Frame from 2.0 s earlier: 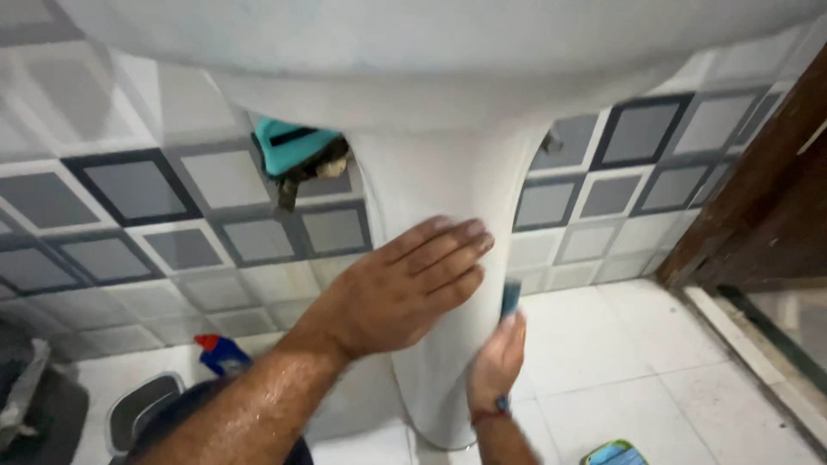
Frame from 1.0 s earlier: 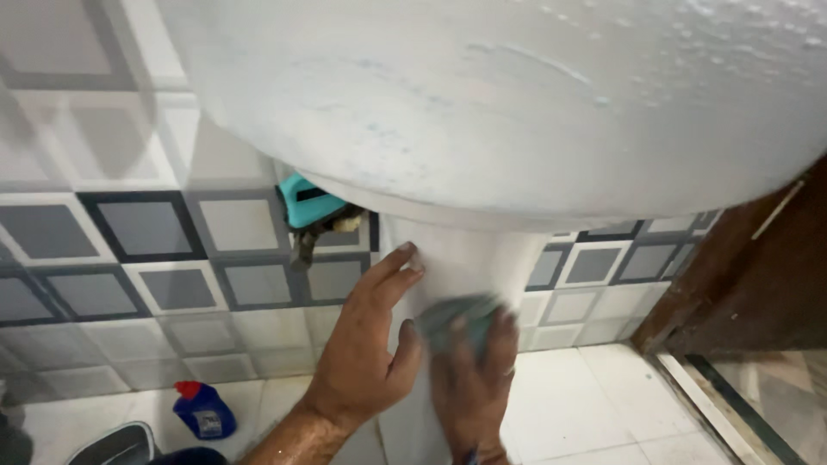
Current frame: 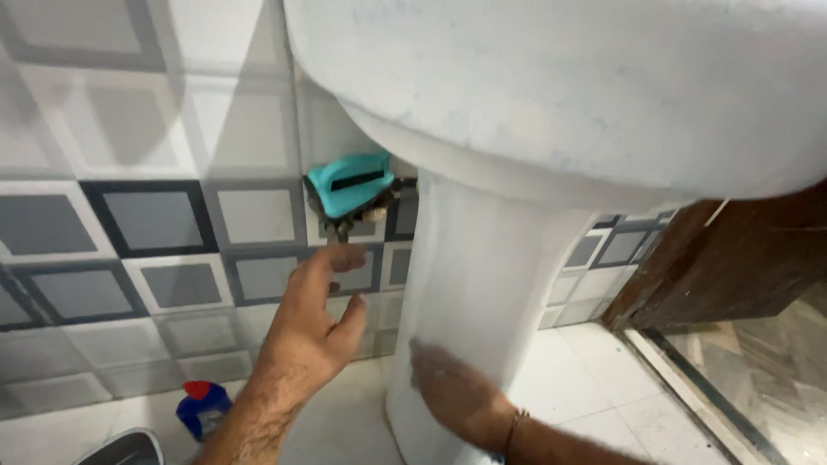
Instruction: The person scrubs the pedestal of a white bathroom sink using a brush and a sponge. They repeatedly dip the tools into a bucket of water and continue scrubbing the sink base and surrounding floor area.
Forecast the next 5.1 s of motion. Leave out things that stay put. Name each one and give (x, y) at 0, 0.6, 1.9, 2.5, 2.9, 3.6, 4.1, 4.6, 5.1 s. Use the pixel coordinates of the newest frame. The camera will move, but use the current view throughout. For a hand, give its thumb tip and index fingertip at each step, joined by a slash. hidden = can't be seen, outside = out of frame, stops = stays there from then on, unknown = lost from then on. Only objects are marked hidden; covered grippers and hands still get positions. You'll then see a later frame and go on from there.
blue-green scrub sponge: (419, 364) hidden hidden hidden hidden (656, 270) outside outside outside
left hand: (362, 299)/(355, 256) (358, 310)/(361, 270) (332, 355)/(348, 326) (323, 358)/(336, 329) (340, 328)/(355, 292) (444, 302)/(487, 256) (649, 171)/outside unknown
right hand: (431, 391)/(419, 365) (406, 410)/(386, 376) (380, 406)/(378, 387) outside (463, 402)/(455, 393) (658, 299)/(706, 275) (765, 246)/outside outside outside

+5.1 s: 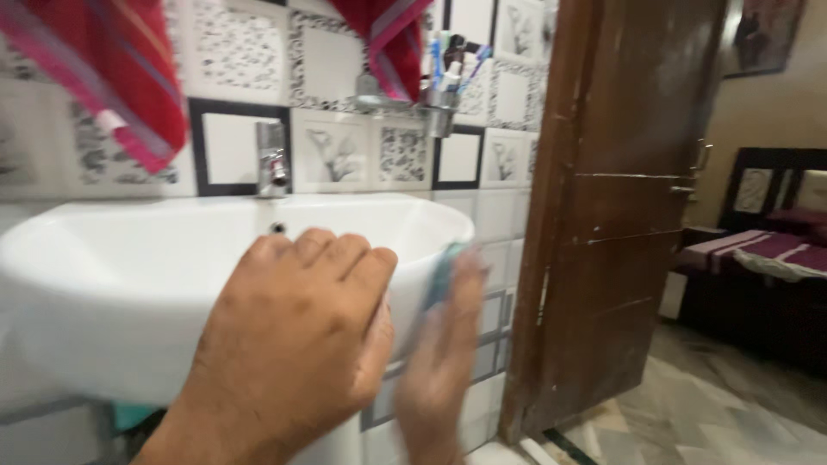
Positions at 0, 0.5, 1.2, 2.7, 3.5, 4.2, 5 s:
blue-green scrub sponge: (443, 278) (492, 277) (503, 279) hidden (9, 285) outside outside
left hand: (377, 314)/(375, 279) (453, 296)/(433, 287) (471, 280)/(450, 277) outside outside outside outside
right hand: (437, 308)/(459, 254) (489, 289)/(483, 263) (483, 297)/(461, 278) outside (5, 344)/outside (78, 448)/(61, 395) outside/(294, 458)

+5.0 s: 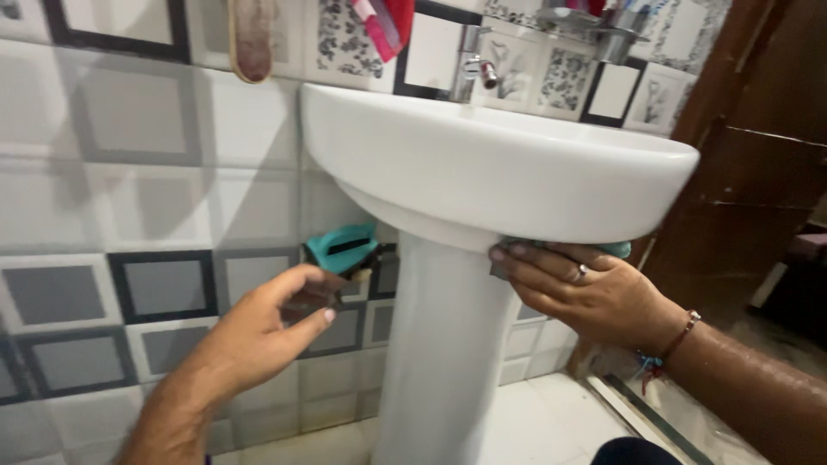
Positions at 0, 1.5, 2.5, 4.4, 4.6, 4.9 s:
blue-green scrub sponge: (556, 253) outside outside stops
left hand: (333, 315)/(340, 289) outside outside (691, 332)/(696, 304) (684, 252)/(680, 188) (694, 130)/outside
right hand: (551, 320)/(519, 283) outside outside (628, 327)/(615, 305) (594, 264)/(577, 232) (598, 174)/(582, 78)

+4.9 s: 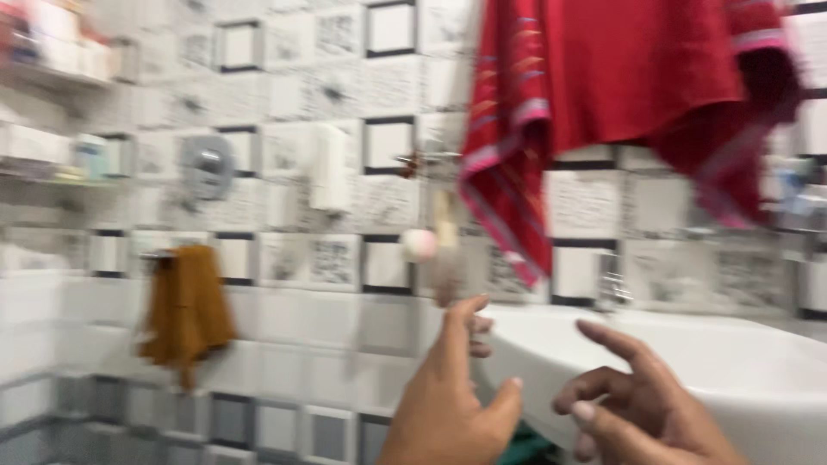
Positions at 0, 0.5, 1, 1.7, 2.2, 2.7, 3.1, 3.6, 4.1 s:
left hand: (513, 387)/(474, 301) (360, 330)/(311, 234) (309, 339)/(304, 308) outside outside outside outside outside outside
right hand: (587, 410)/(586, 339) (396, 329)/(404, 246) (351, 370)/(362, 340) outside outside outside outside outside outside

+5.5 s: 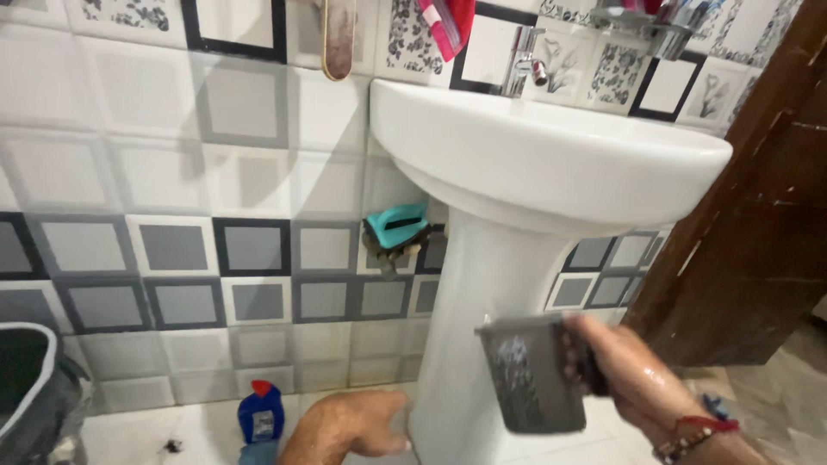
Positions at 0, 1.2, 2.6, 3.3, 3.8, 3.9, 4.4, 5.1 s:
grey plastic mug with white rim: (532, 375) (534, 404) (510, 339) (231, 317) outside outside outside outside
left hand: (406, 443)/(404, 404) (419, 442)/(417, 409) (466, 323)/(445, 309) (157, 282)/(156, 278) outside outside outside outside
right hand: (569, 317)/(562, 353) (552, 371)/(548, 397) (528, 312)/(533, 336) (270, 267)/(282, 295) outside outside outside outside

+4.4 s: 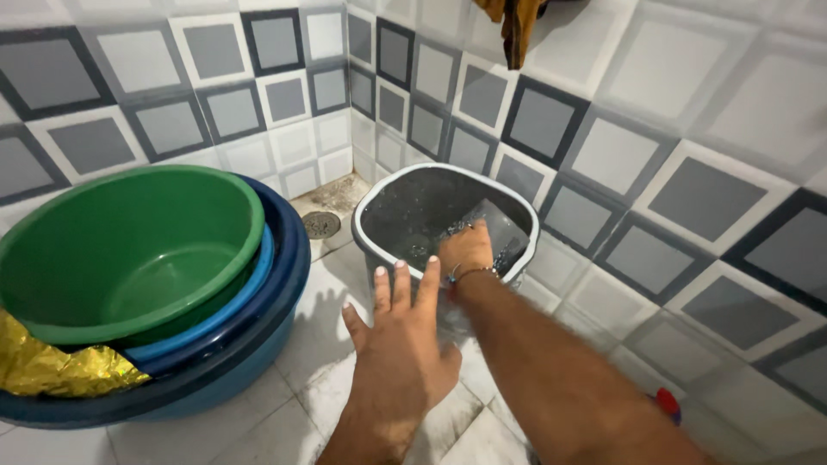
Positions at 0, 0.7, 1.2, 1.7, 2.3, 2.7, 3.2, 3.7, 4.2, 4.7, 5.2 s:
grey plastic mug with white rim: (491, 235) (423, 247) (488, 219) hidden hidden hidden hidden hidden hidden hidden hidden
left hand: (449, 349)/(428, 256) (448, 349)/(429, 256) (474, 406)/(467, 285) unknown
right hand: (442, 264)/(454, 257) (441, 250)/(454, 255) (560, 199)/(548, 227) unknown

